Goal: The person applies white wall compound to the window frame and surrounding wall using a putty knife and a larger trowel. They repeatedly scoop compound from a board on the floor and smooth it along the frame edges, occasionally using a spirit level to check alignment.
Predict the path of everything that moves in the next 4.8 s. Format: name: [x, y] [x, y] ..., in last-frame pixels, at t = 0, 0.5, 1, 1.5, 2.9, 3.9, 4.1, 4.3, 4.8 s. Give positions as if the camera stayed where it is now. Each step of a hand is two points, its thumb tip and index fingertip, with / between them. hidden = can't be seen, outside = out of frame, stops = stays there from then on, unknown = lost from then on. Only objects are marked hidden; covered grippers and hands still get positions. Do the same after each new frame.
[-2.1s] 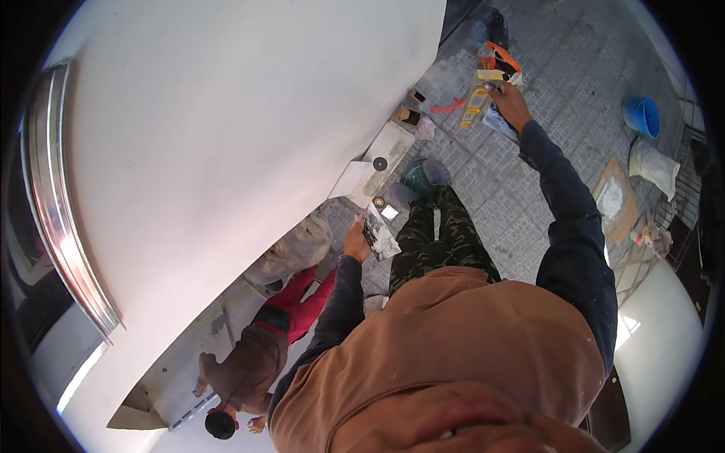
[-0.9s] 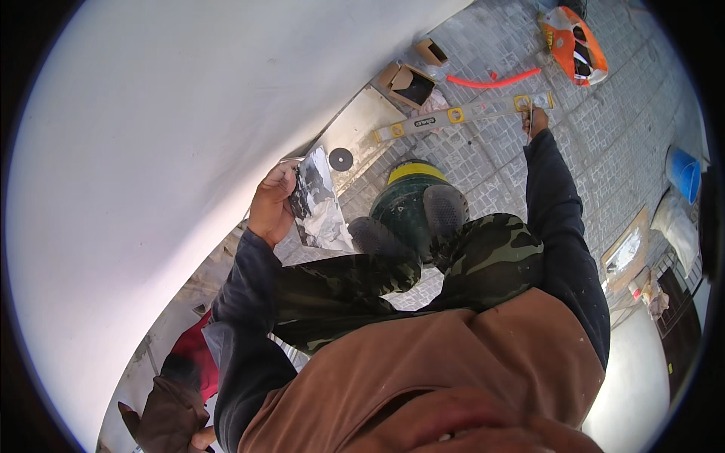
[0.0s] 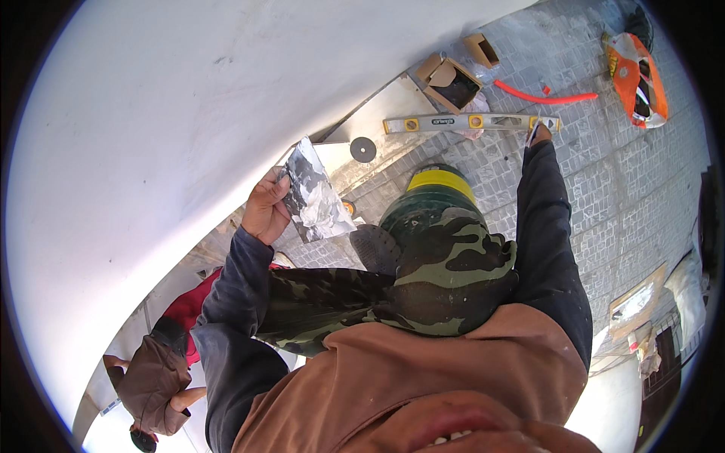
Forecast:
large metal scraper blade with white compound: [314, 193] [299, 364] hidden hidden hidden hidden hidden hidden hidden
smaller metal putty blade: [532, 134] [574, 181] hidden hidden hidden hidden hidden hidden hidden
silver and yellow spirit level: [472, 122] [527, 237] [527, 237] hidden hidden hidden hidden hidden hidden
left hand: [283, 176]/[294, 159] [224, 319]/[277, 319] unknown
right hand: [540, 116]/[532, 118] [586, 171]/[578, 156] unknown

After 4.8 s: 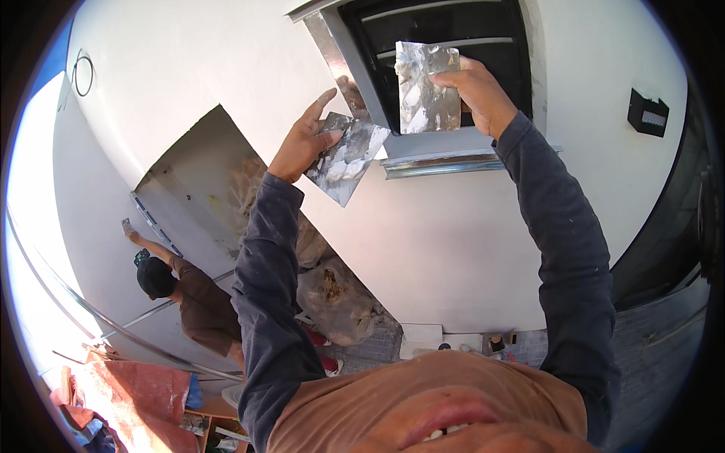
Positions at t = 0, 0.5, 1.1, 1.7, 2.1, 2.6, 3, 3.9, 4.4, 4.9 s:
large metal scraper blade with white compound: [346, 156] [333, 134] [329, 135] stops
smaller metal putty blade: [428, 87] [364, 46] [365, 26] [364, 58] [340, 28] [350, 47] [379, 46] [338, 31] [325, 27] [372, 100]
left hand: [340, 135]/[334, 95] [335, 116]/[331, 79] [328, 117]/[332, 80] [331, 117]/[331, 82] [328, 118]/[330, 82] [327, 116]/[332, 83] [323, 117]/[330, 84] [325, 119]/[329, 86] [325, 119]/[329, 87] [318, 120]/[323, 87]
right hand: [432, 77]/[425, 70] [353, 36]/[357, 32] [374, 35]/[369, 27] [376, 58]/[360, 44] [348, 37]/[337, 20] [361, 56]/[345, 40] [381, 59]/[372, 44] [350, 43]/[340, 23] [337, 40]/[327, 17] [385, 106]/[369, 89]

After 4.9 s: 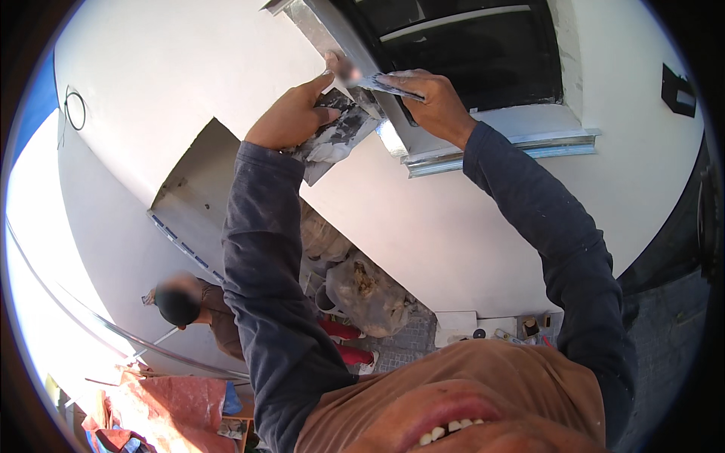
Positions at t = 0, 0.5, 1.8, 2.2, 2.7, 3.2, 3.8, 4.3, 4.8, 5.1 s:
large metal scraper blade with white compound: [338, 134] [370, 155] [358, 158] [345, 141] stops
smaller metal putty blade: [387, 86] [407, 214] [421, 37] [328, 15] [322, 11] [337, 21] [329, 10] [348, 34] [328, 12] [360, 48]
left hand: [328, 116]/[329, 78] [346, 157]/[356, 137] [338, 128]/[316, 87] [345, 112]/[333, 74] [344, 112]/[339, 80] [336, 114]/[333, 79] [340, 111]/[338, 77] [338, 114]/[338, 79] [335, 113]/[336, 77] [334, 110]/[336, 74]
right hand: [403, 92]/[382, 74] [420, 236]/[393, 203] [427, 57]/[414, 38] [344, 28]/[327, 4] [344, 22]/outside [355, 33]/[330, 12] [348, 28]/[332, 1] [363, 48]/[341, 17] [349, 22]/outside [377, 58]/[355, 40]

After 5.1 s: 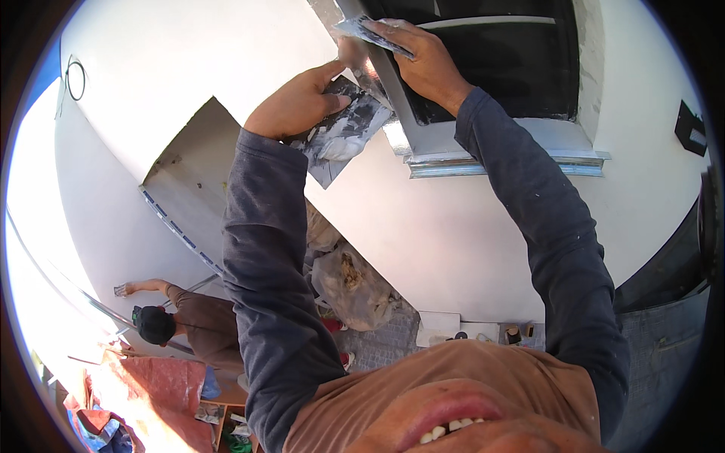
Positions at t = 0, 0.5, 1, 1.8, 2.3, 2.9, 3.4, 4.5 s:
large metal scraper blade with white compound: [343, 130] [344, 136] [370, 235] [386, 266] [389, 275] [389, 254] [415, 250] [399, 259]
smaller metal putty blade: [375, 36] [506, 105] [436, 228] [436, 74] [420, 58] [413, 265] [462, 271] [476, 274]
left hand: [339, 98]/[346, 61] [337, 103]/[328, 59] [351, 227]/[369, 206] [360, 257]/[374, 242] [363, 263]/[376, 251] [371, 246]/[385, 238] [392, 228]/[402, 220] [380, 239]/[391, 232]
right hand: [391, 49]/[370, 27] [506, 128]/[490, 104] [465, 230]/[426, 207] [431, 69]/[431, 52] [417, 45]/[416, 43] [450, 257]/[411, 260] [495, 279]/[465, 281] [509, 278]/[468, 275]

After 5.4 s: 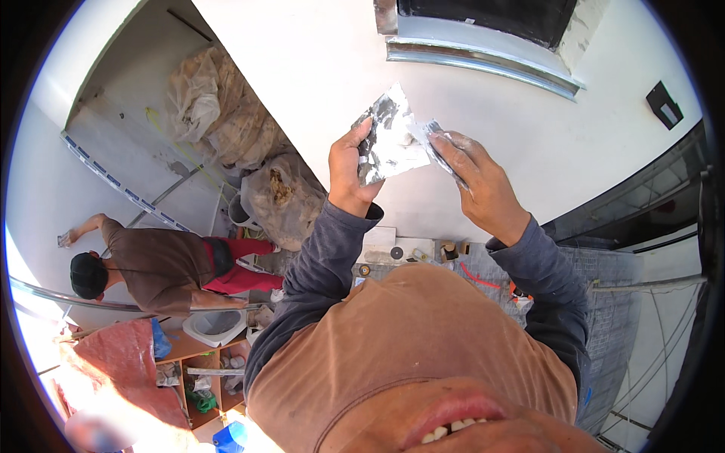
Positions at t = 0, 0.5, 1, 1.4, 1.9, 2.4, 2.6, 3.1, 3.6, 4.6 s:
large metal scraper blade with white compound: [390, 136] [381, 131] [341, 78] [341, 66] [339, 62] [340, 60] [339, 62] [338, 60] [337, 59] [373, 160]
smaller metal putty blade: [439, 151] [451, 135] [468, 31] [415, 35] [407, 34] outside [415, 22] [428, 29] outside [446, 169]
left hand: [363, 121]/[377, 113] [357, 104]/[369, 102] [349, 56]/[359, 4] [341, 54]/[369, 1] [334, 51]/[375, 2] [334, 48]/[373, 2] [335, 47]/[375, 1] [336, 49]/[374, 4] [334, 45]/[373, 3] [359, 145]/[368, 137]
right hand: [461, 173]/[430, 139] [469, 154]/[440, 154] [478, 13]/[471, 17] [424, 12]/[420, 15] [404, 9]/[404, 18] outside outside/[399, 6] [431, 0]/[430, 6] outside [469, 180]/[437, 161]

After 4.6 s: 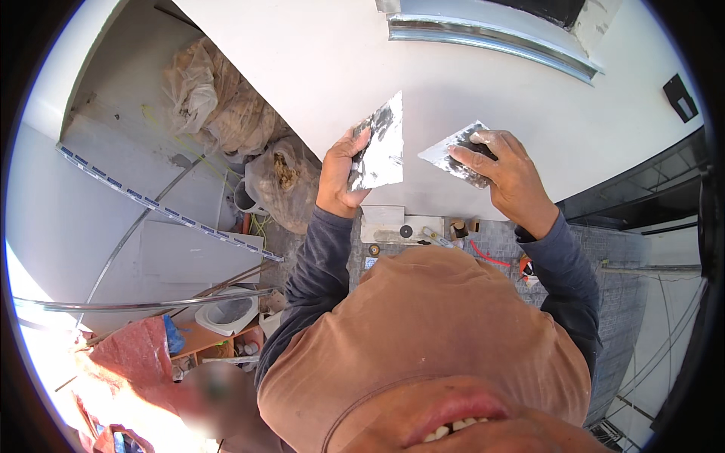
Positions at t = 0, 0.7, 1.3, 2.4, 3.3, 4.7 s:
large metal scraper blade with white compound: [379, 145] [377, 140] [388, 128] [357, 93] [332, 43] [328, 40]
smaller metal putty blade: [460, 154] [451, 164] [489, 134] [493, 40] outside outside
left hand: [363, 129]/[373, 120] [353, 119]/[350, 100] [368, 110]/[371, 91] [358, 73]/[334, 12] [329, 29]/outside [324, 25]/outside
right hand: [484, 166]/[450, 146] [479, 170]/[445, 172] [520, 149]/[487, 135] [509, 15]/[497, 15] outside unknown

